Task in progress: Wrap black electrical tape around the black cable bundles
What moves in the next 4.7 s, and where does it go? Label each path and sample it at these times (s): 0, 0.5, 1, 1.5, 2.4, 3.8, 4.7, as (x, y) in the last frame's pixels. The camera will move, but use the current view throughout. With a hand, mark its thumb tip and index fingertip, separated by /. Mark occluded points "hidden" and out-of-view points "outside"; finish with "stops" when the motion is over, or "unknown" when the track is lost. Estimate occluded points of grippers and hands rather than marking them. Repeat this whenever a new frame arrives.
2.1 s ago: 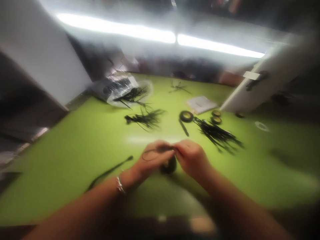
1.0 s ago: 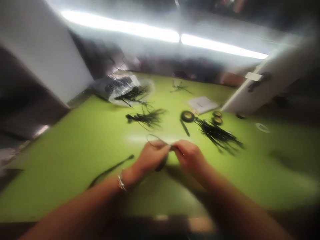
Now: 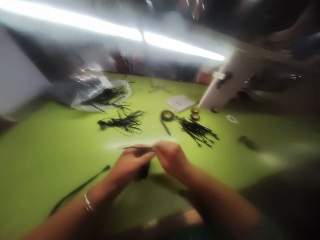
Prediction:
black electrical tape roll: (143, 170) (144, 170) (137, 171) (143, 169) hidden (138, 171) (137, 172)
left hand: (155, 153)/(154, 151) (152, 149)/(153, 156) (151, 150)/(150, 155) (152, 155)/(153, 149) (153, 150)/(151, 155) (152, 154)/(153, 153) (153, 152)/(150, 157)
right hand: (156, 150)/(155, 156) (158, 149)/(154, 153) (154, 152)/(150, 151) (157, 148)/(154, 152) (155, 153)/(152, 156) (157, 147)/(157, 152) (154, 153)/(156, 160)

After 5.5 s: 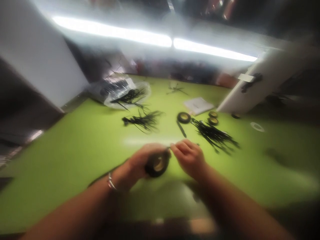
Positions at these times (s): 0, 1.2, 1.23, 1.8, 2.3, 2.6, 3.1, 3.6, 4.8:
black electrical tape roll: (158, 163) (160, 164) (160, 164) (155, 168) (156, 166) (156, 164) (161, 166) (166, 167) (157, 166)
left hand: (166, 149)/(163, 154) (168, 147)/(169, 154) (168, 147)/(168, 154) (168, 149)/(165, 156) (172, 152)/(168, 145) (168, 152)/(169, 155) (167, 151)/(166, 157) (172, 152)/(171, 147) (165, 146)/(164, 153)
right hand: (173, 150)/(168, 149) (175, 148)/(172, 147) (175, 148)/(171, 148) (173, 151)/(170, 155) (172, 150)/(171, 153) (177, 148)/(171, 146) (170, 153)/(165, 149) (174, 149)/(173, 152) (171, 151)/(168, 150)

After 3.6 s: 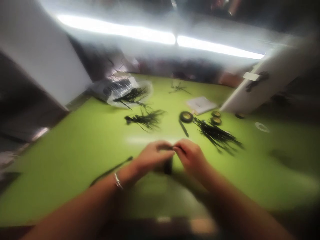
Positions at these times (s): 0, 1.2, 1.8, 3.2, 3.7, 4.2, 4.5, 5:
black electrical tape roll: (168, 166) (159, 165) (166, 147) (178, 191) (174, 182) (171, 174) (169, 169) (161, 164)
looped black cable: (174, 148) (169, 147) (174, 147) (186, 202) (197, 165) (205, 140) (197, 140) (210, 129)
left hand: (175, 151)/(173, 146) (168, 145)/(166, 151) (175, 152)/(174, 146) (181, 208)/(184, 211) unknown
right hand: (176, 148)/(175, 151) (173, 150)/(170, 149) (174, 150)/(177, 157) (191, 209)/(192, 216) unknown

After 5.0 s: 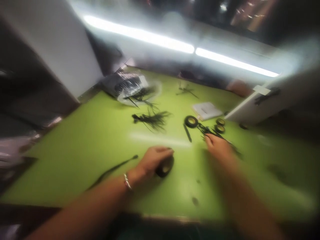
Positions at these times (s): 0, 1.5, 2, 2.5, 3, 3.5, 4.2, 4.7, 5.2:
black electrical tape roll: (165, 166) (166, 185) (164, 181) (145, 187) (160, 164) (162, 164) (160, 164) (161, 163) (164, 167)
looped black cable: hidden hidden (140, 125) (155, 126) (178, 127) (164, 144) (161, 144) (165, 144) (157, 145)
bunch of thin black cables: (151, 120) (159, 117) (158, 118) (163, 118) stops
left hand: (174, 151)/(173, 155) (183, 177)/(181, 175) (181, 173)/(180, 169) (164, 190)/(170, 183) (172, 151)/(171, 154) (173, 148)/(176, 145) (170, 148)/(170, 151) (171, 147)/(171, 145) (173, 152)/(173, 153)
right hand: (205, 138)/(205, 139) (149, 131)/(151, 126) (163, 122)/(155, 122) (135, 121)/(134, 124) (179, 125)/(177, 126) (176, 147)/(177, 147) (176, 156)/(178, 161) (180, 149)/(178, 153) (175, 152)/(171, 151)

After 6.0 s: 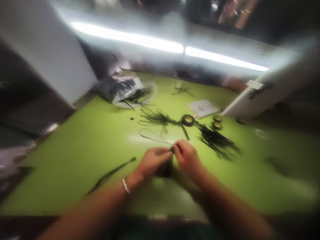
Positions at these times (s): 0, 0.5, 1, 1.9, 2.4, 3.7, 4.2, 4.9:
black electrical tape roll: (166, 168) (161, 164) (161, 167) (160, 164) (159, 167) (161, 163) (164, 168) (164, 166)
looped black cable: (160, 141) (158, 145) (156, 148) (152, 148) (155, 147) (154, 144) (157, 147) (160, 146)
left hand: (172, 153)/(173, 152) (168, 149)/(168, 150) (169, 151)/(169, 151) (166, 148)/(166, 146) (169, 149)/(169, 152) (166, 146)/(166, 148) (172, 150)/(172, 150) (168, 148)/(167, 158)
right hand: (175, 147)/(174, 152) (176, 149)/(175, 154) (175, 151)/(174, 156) (176, 146)/(175, 141) (172, 150)/(171, 151) (176, 147)/(172, 142) (173, 149)/(170, 152) (174, 153)/(167, 152)

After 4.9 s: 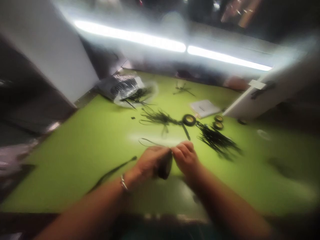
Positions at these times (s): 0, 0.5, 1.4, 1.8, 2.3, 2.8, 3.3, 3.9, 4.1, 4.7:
black electrical tape roll: (165, 165) (160, 165) (160, 166) (160, 163) (159, 167) (159, 166) (158, 163) (161, 168) (159, 168) (157, 165)
left hand: (169, 147)/(168, 157) (168, 148)/(167, 151) (169, 153)/(168, 157) (165, 144)/(163, 154) (171, 148)/(170, 155) (171, 152)/(167, 158) (166, 149)/(162, 154) (173, 152)/(173, 155) (172, 155)/(173, 154) (169, 147)/(166, 156)
right hand: (175, 153)/(168, 151) (171, 151)/(168, 150) (176, 149)/(173, 154) (172, 153)/(168, 152) (171, 153)/(168, 154) (175, 151)/(170, 154) (172, 156)/(165, 152) (173, 152)/(171, 157) (176, 150)/(175, 157) (174, 150)/(170, 152)

